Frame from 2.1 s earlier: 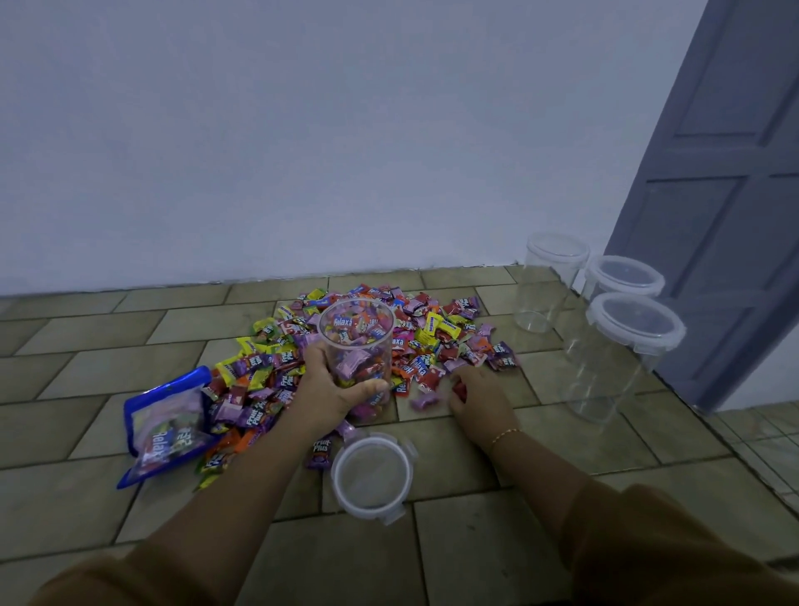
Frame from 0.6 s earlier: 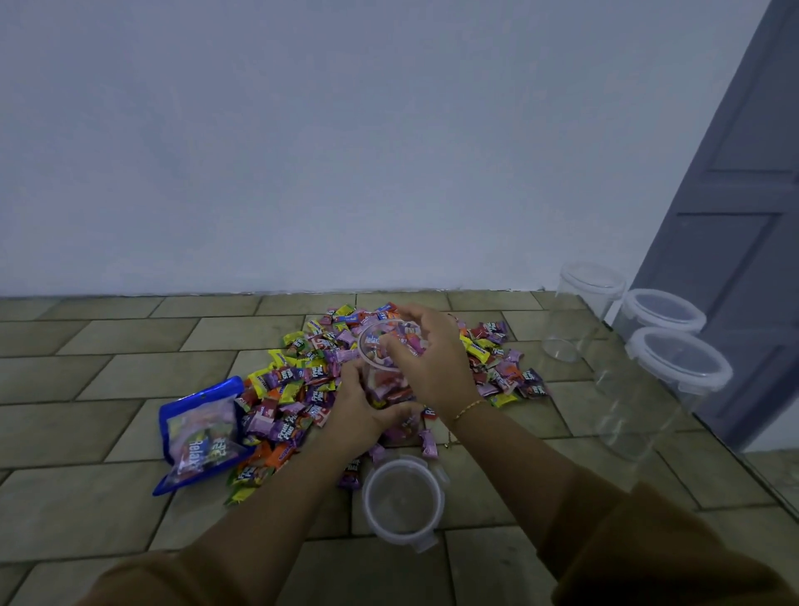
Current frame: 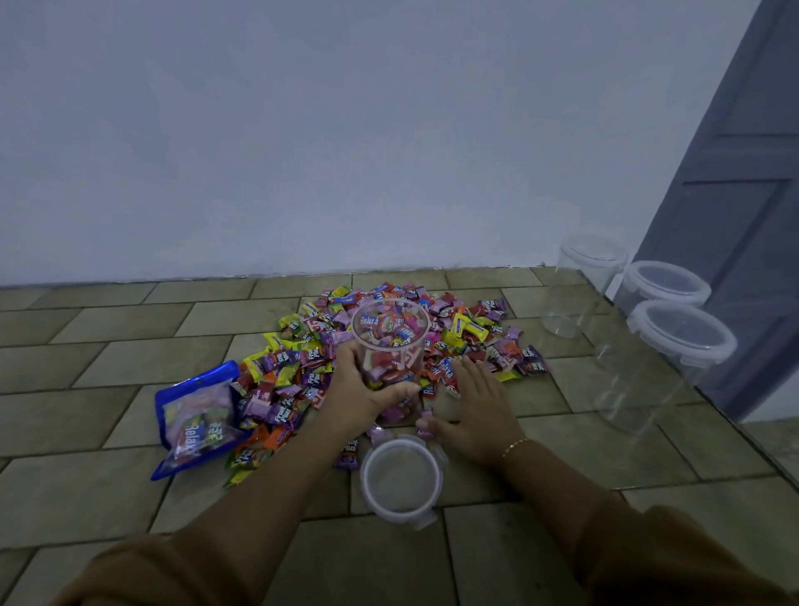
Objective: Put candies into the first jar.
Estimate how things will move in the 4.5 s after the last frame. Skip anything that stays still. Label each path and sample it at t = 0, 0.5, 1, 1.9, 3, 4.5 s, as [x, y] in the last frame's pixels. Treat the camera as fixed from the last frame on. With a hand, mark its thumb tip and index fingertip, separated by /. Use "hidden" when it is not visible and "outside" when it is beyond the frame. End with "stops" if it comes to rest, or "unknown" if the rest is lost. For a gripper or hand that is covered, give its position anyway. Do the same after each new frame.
right hand: [421, 419]/[452, 354] [422, 390]/[436, 368] [446, 387]/[450, 384] [419, 249]/[419, 258] [402, 282]/[396, 295] [477, 309]/[475, 300]

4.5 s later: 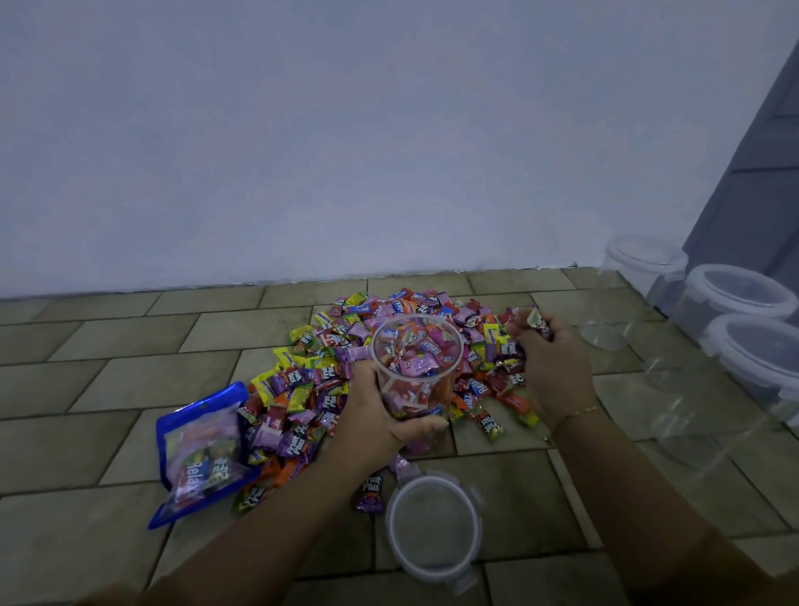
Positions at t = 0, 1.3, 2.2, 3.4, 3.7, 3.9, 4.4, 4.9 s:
left hand: [445, 426]/[399, 364] [447, 421]/[397, 363] [398, 492]/[373, 408] [387, 475]/[377, 454] [384, 457]/[370, 446] [376, 436]/[362, 424] [326, 244]/[345, 264] [369, 251]/[373, 270]
right hand: [515, 324]/[511, 313] [397, 327]/[417, 280] [456, 418]/[464, 383] [438, 283]/[425, 271] [412, 298]/[417, 283] [385, 366]/[426, 289] [385, 387]/[432, 303] [385, 383]/[430, 312]

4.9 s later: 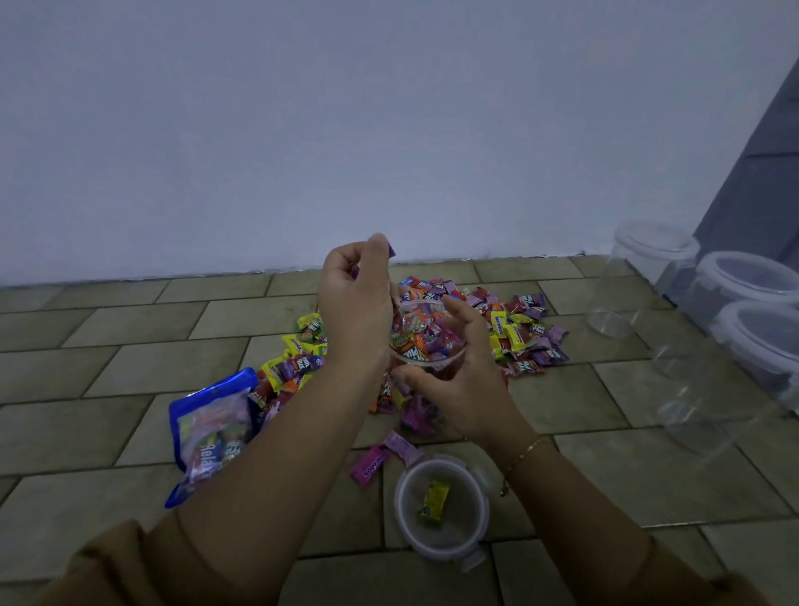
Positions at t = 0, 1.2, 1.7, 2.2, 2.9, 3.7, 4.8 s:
clear plastic jar with candies: [427, 366] [430, 370] [410, 398] stops
yellow wrapped candy: [434, 502] [434, 502] [434, 502] [431, 507] [449, 331] [419, 369] [419, 369]
left hand: [379, 237]/[383, 257] [379, 234]/[423, 261] [373, 413]/[380, 415] [395, 472]/[422, 433] [378, 481]/[392, 479] [421, 308]/[436, 289] [360, 389]/[375, 328]
right hand: [394, 369]/[439, 298] [397, 370]/[444, 295] [450, 406]/[475, 346] [438, 499]/[410, 468] [452, 334]/[447, 304] [435, 426]/[457, 417] [464, 416]/[457, 359]

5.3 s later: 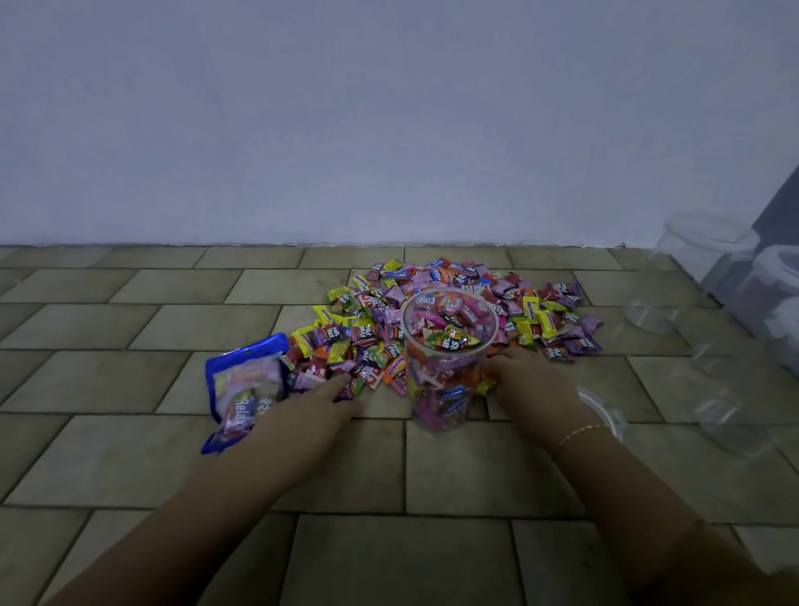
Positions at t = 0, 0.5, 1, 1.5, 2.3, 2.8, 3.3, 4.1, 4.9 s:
orange wrapped candy: [489, 372] [525, 323] [468, 293] [468, 322] [468, 322] [468, 322] [468, 322] hidden hidden
left hand: [319, 426]/[367, 389] [352, 390]/[374, 379] [356, 332]/[356, 328] [434, 273]/[424, 252] [392, 391]/[381, 341] [408, 396]/[411, 356] [381, 384]/[397, 359] [441, 297]/[429, 282] [458, 330]/[446, 292]
right hand: [499, 378]/[478, 361] [507, 316]/[494, 307] [466, 296]/[455, 281] [487, 303]/[479, 284] [495, 404]/[451, 368] [467, 408]/[456, 384] [501, 383]/[470, 359] [470, 299]/[452, 258] [467, 313]/[441, 277]

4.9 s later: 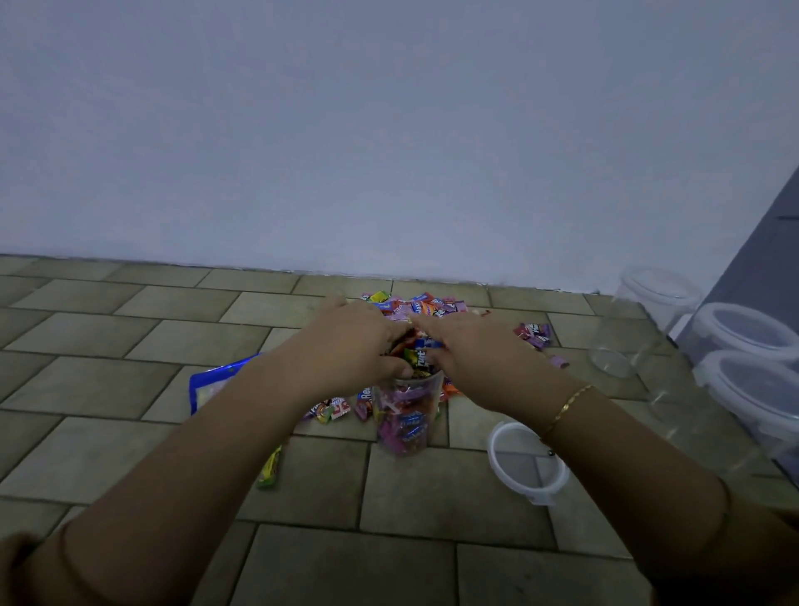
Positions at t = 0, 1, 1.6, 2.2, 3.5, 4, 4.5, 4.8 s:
left hand: [415, 359]/[410, 325] [407, 359]/[385, 358] [372, 317]/[368, 286] [372, 418]/[386, 391] [348, 316]/[345, 286] [379, 326]/[371, 297] [292, 416]/[294, 377] [267, 442]/[264, 438]
right hand: [423, 345]/[405, 312] [416, 356]/[436, 354] [462, 315]/[450, 302] [431, 427]/[425, 402] [442, 313]/[431, 291] [416, 322]/[399, 312] [313, 364]/[294, 346] [293, 450]/[320, 407]

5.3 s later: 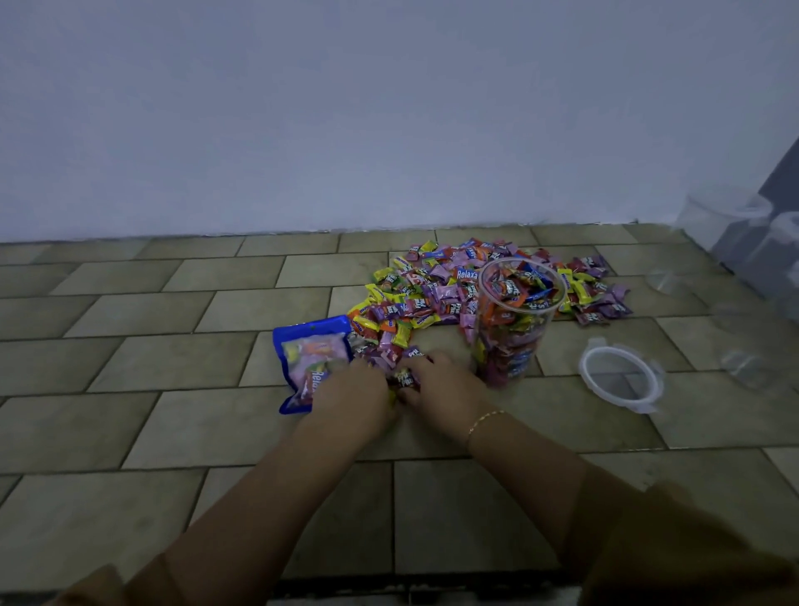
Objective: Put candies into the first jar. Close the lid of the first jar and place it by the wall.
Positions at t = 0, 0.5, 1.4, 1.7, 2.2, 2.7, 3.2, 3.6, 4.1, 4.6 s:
clear round lid with white rim: [621, 376] [621, 376] [621, 376] [621, 376] [621, 376] [619, 380] [586, 350] [575, 271] [509, 281] [521, 278]
handful of mixed wrapped candies: [395, 376] [421, 370] [520, 261] [514, 278] [515, 283] [516, 288] [516, 288] [516, 288] hidden hidden
left hand: [394, 394]/[377, 368] [387, 390]/[391, 380] [524, 276]/[519, 211] [516, 287]/[517, 241] [529, 281]/[518, 280] [568, 322]/[483, 227] [543, 332]/[487, 256] [541, 334]/[490, 256] [548, 337]/[490, 266] [528, 341]/[497, 278]
right hand: [400, 385]/[400, 360] [424, 365]/[415, 344] [550, 279]/[532, 241] [547, 273]/[526, 243] [535, 290]/[506, 278] [557, 360]/[603, 367] [602, 346]/[593, 340] [584, 238]/[562, 239] [507, 263]/[477, 239] [495, 311]/[475, 245]

